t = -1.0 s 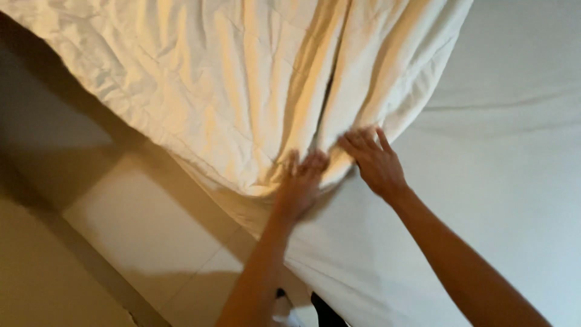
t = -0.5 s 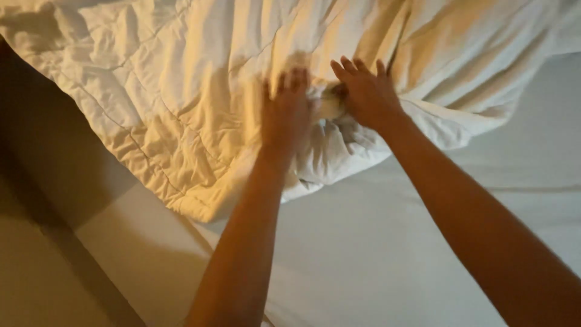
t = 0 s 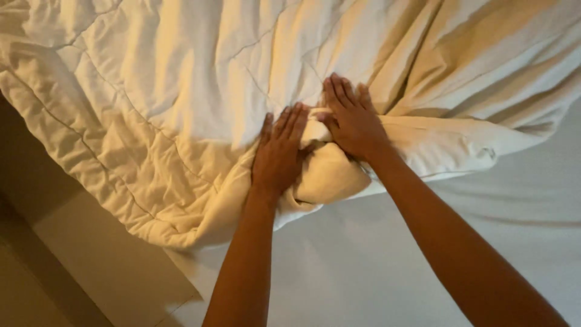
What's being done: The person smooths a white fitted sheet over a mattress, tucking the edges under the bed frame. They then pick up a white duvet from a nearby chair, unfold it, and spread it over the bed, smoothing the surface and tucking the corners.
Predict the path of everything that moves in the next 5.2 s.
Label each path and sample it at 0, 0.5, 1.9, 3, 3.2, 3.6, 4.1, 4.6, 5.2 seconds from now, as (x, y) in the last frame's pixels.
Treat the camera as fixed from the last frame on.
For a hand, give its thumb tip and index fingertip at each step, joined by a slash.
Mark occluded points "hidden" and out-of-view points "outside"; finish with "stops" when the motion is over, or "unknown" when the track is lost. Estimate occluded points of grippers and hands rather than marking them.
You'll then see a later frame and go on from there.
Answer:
white quilted duvet: (254, 95) (236, 90) (182, 133) (203, 129) (196, 133) (177, 129) (186, 168) (221, 220) (255, 241)
left hand: (317, 145)/(305, 108) (264, 130)/(277, 100) (280, 258)/(264, 217) (263, 144)/(261, 114) (262, 149)/(256, 118) (256, 131)/(255, 101) (277, 231)/(274, 206) (281, 311)/(279, 282) outside/(292, 315)
right hand: (319, 116)/(328, 79) (305, 130)/(297, 98) (295, 238)/(282, 188) (277, 134)/(282, 94) (277, 154)/(278, 113) (284, 159)/(280, 111) (308, 229)/(287, 203) (318, 306)/(298, 279) outside/(315, 319)

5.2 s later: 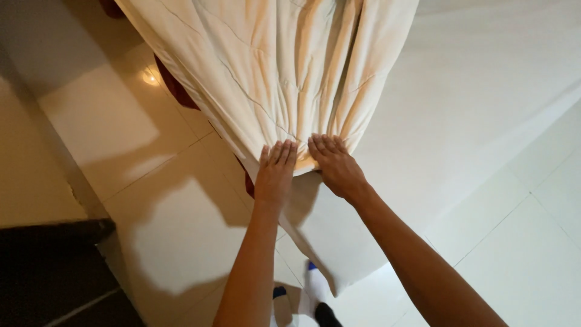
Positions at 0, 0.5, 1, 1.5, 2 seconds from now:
white quilted duvet: (281, 64) (287, 65) (289, 63) (292, 59) outside
left hand: (286, 167)/(294, 143) (325, 161)/(320, 117) (350, 111)/(347, 85) (361, 82)/(354, 62) (356, 47)/(349, 27)
right hand: (326, 165)/(312, 140) (350, 133)/(329, 112) (368, 97)/(356, 76) (373, 67)/(360, 48) (394, 9)/(374, 3)

